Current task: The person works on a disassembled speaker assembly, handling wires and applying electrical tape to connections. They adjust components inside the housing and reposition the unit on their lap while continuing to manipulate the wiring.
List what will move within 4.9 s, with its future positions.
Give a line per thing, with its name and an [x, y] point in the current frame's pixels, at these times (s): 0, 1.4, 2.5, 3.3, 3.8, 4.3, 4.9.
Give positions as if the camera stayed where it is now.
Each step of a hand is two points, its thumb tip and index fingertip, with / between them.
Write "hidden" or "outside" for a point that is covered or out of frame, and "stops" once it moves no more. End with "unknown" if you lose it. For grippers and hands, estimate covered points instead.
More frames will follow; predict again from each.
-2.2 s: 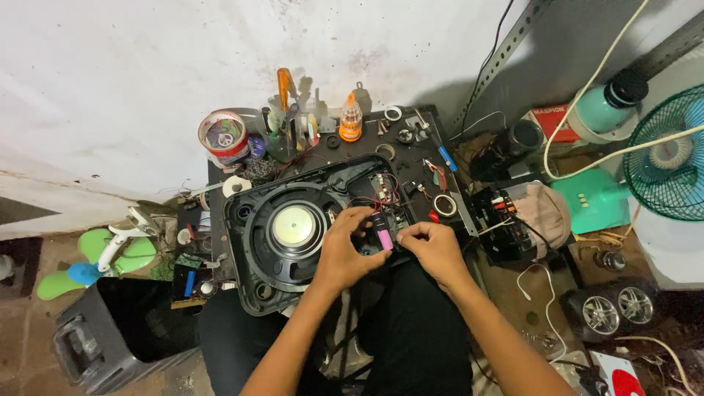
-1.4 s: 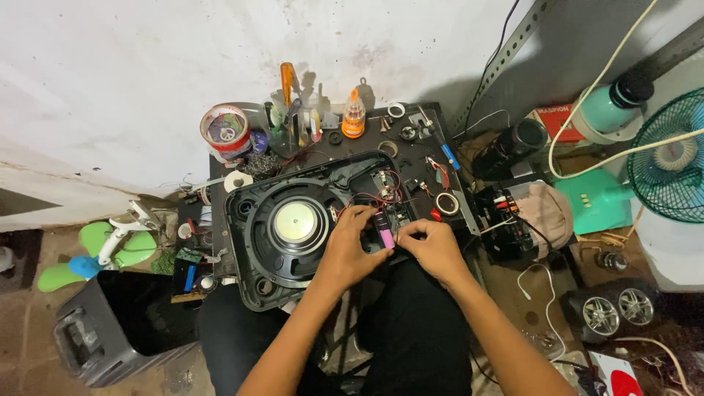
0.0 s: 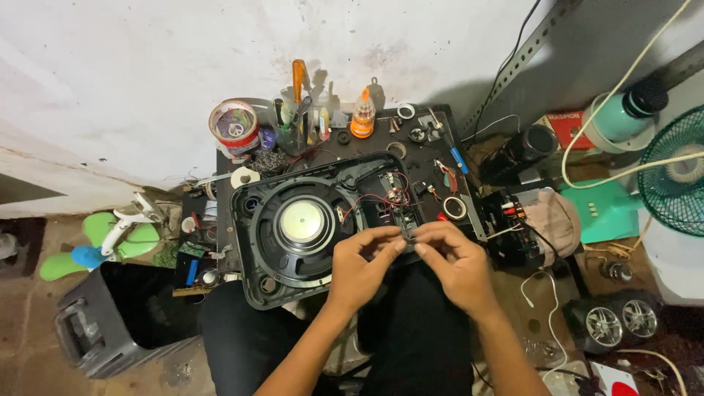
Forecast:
small red plastic piece: [442, 217] [442, 217] [434, 214] [399, 237] [316, 295] [166, 322] hidden
left hand: [406, 243]/[400, 230] [329, 257]/[334, 253] [356, 287]/[358, 267] [352, 283]/[351, 275] [319, 304]/[312, 280] [169, 325]/[170, 324] [182, 346]/[179, 347]
right hand: [416, 246]/[414, 243] [395, 243]/[395, 245] [440, 221]/[441, 217] [399, 245]/[397, 242] [322, 300]/[322, 308] [413, 229]/[412, 228] [447, 214]/[451, 209]

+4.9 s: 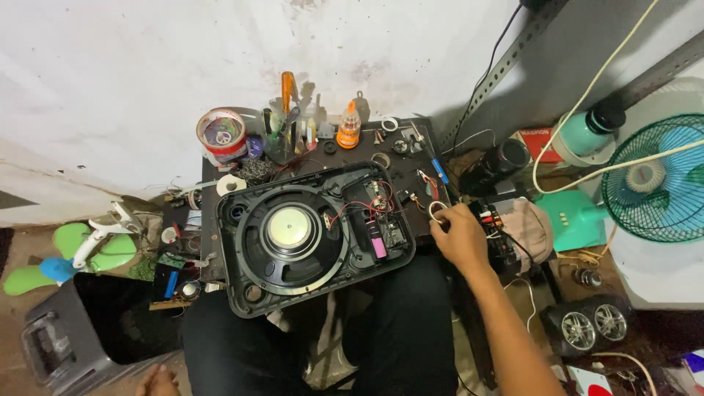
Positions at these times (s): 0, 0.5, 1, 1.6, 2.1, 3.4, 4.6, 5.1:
black electrical tape roll: [438, 211] [381, 258] [365, 284] [368, 268] [375, 284] [371, 295] [402, 303] [385, 297]
left hand: [161, 364]/[158, 365] [311, 305]/[311, 283] [353, 286]/[363, 276] [369, 289]/[357, 267] [360, 295]/[367, 292] [359, 301]/[357, 304] [382, 298]/[384, 272] [361, 290]/[366, 292]
right hand: [432, 223]/[436, 218] [397, 262]/[385, 259] [374, 299]/[364, 283] [378, 278]/[366, 263] [370, 297]/[366, 279] [365, 300]/[364, 304] [392, 288]/[388, 280] [374, 313]/[380, 297]

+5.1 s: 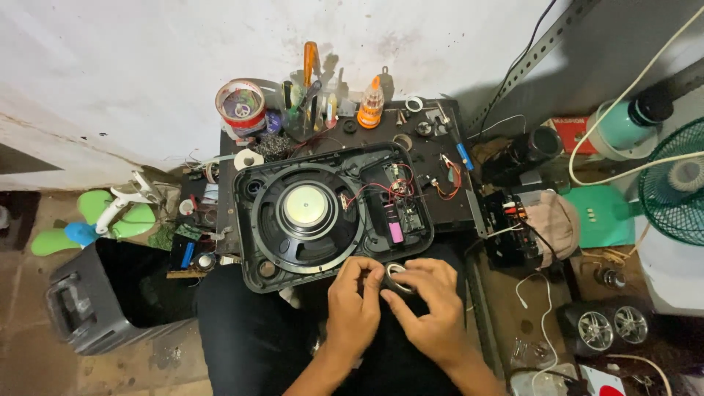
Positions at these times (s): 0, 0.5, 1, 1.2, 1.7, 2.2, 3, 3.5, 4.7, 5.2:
black electrical tape roll: [399, 278] [401, 281] [423, 279] [454, 270] [457, 259] [456, 242] [439, 250] [450, 238] [430, 220] [426, 218]
left hand: [375, 270]/[380, 272] [381, 276]/[388, 288] [400, 274]/[405, 279] [404, 244]/[392, 218] [402, 222]/[386, 215] [399, 216]/[386, 215] [396, 250]/[396, 255] [383, 238]/[385, 244] [374, 233]/[378, 241] [376, 233]/[375, 245]
right hand: [387, 293]/[394, 277] [396, 289]/[397, 285] [415, 280]/[413, 282] [434, 269]/[430, 270] [436, 257]/[432, 257] [439, 239]/[432, 236] [424, 253]/[419, 251] [434, 240]/[436, 245] [423, 224]/[428, 227] [421, 223]/[425, 225]

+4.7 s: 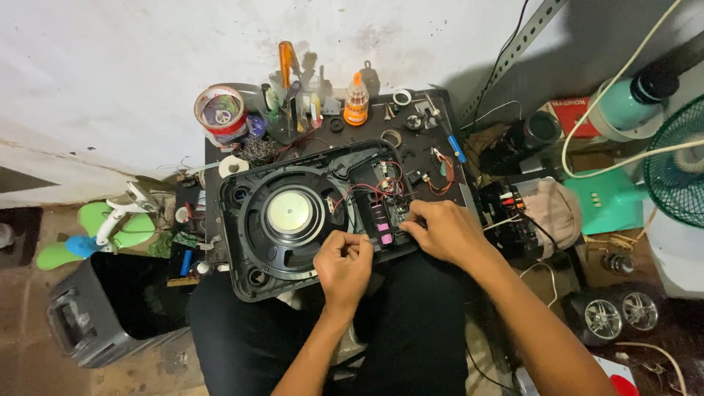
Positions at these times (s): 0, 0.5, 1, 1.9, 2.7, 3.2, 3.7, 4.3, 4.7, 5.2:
left hand: [360, 238]/[363, 245] [362, 237]/[361, 249] [372, 238]/[368, 247] [374, 237]/[371, 226] [395, 252]/[356, 216] [393, 229]/[358, 202] [391, 227]/[358, 197] stops
right hand: [409, 226]/[414, 228] [407, 224]/[412, 226] [400, 225]/[397, 223] [399, 226]/[396, 223] [399, 227]/[398, 225] [415, 228]/[405, 219] [410, 226]/[407, 218] [403, 226]/[401, 223] [404, 223]/[402, 220] [408, 223]/[418, 229]

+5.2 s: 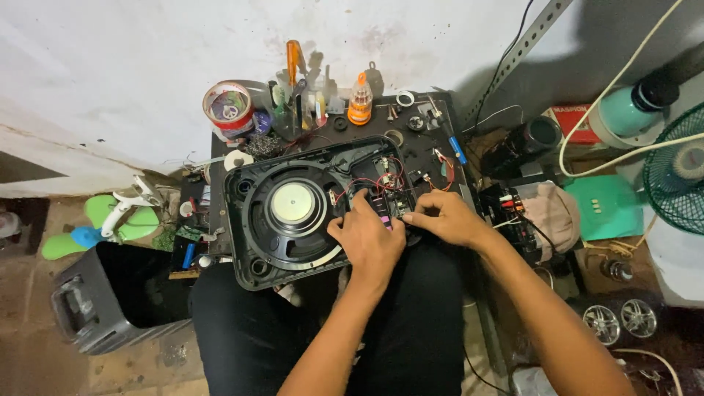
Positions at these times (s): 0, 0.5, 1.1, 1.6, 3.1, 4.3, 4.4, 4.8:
metal cutter blade: [466, 198] [466, 198] [466, 198] hidden [481, 207] [422, 228] [421, 227] [413, 222]
left hand: [390, 223]/[364, 193] [389, 223]/[364, 193] [387, 220]/[368, 190] [392, 222]/[368, 191] [413, 225]/[408, 218] [409, 218]/[402, 215] [405, 217]/[401, 215] [401, 221]/[402, 217]
right hand: [408, 219]/[418, 225] [409, 213]/[424, 226] [409, 219]/[412, 221] [422, 207]/[420, 199] [481, 228]/[487, 223] [413, 244]/[410, 246] stops

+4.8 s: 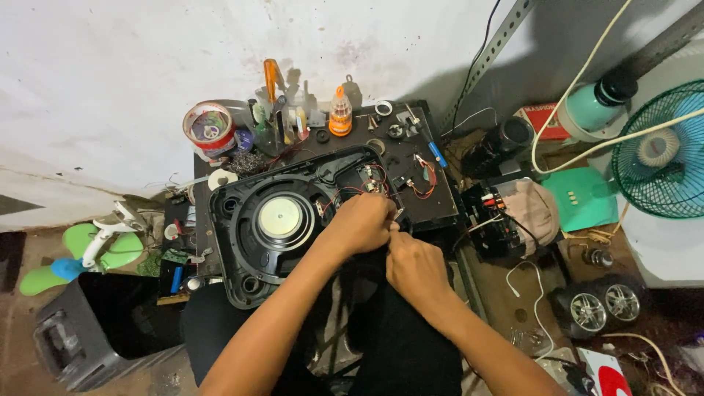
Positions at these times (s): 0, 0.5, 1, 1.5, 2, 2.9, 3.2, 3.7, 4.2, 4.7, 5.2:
black electrical tape roll: [397, 215] [396, 209] [398, 204] [349, 233] [348, 270] [325, 273] [321, 272] [322, 271] [359, 290] [402, 289] [399, 285]
metal cutter blade: [400, 228] [402, 228] [401, 222] [432, 201] [425, 203] stops
left hand: [389, 228]/[389, 224] [390, 221]/[387, 221] [395, 218]/[390, 214] [348, 246]/[349, 244] [336, 270]/[336, 280] [312, 271]/[322, 278] [308, 270]/[319, 278] [309, 270]/[322, 274] [352, 298]/[348, 301] [371, 224]/[358, 210] [376, 208]/[365, 175]
right hand: [397, 247]/[395, 250] [402, 249]/[399, 256] [403, 242]/[402, 245] [445, 211]/[444, 209] [440, 209]/[445, 204] [365, 234]/[385, 239] [366, 236]/[388, 237] [365, 234]/[384, 239] [378, 289]/[361, 267] [408, 286]/[403, 279] [405, 281]/[401, 277]

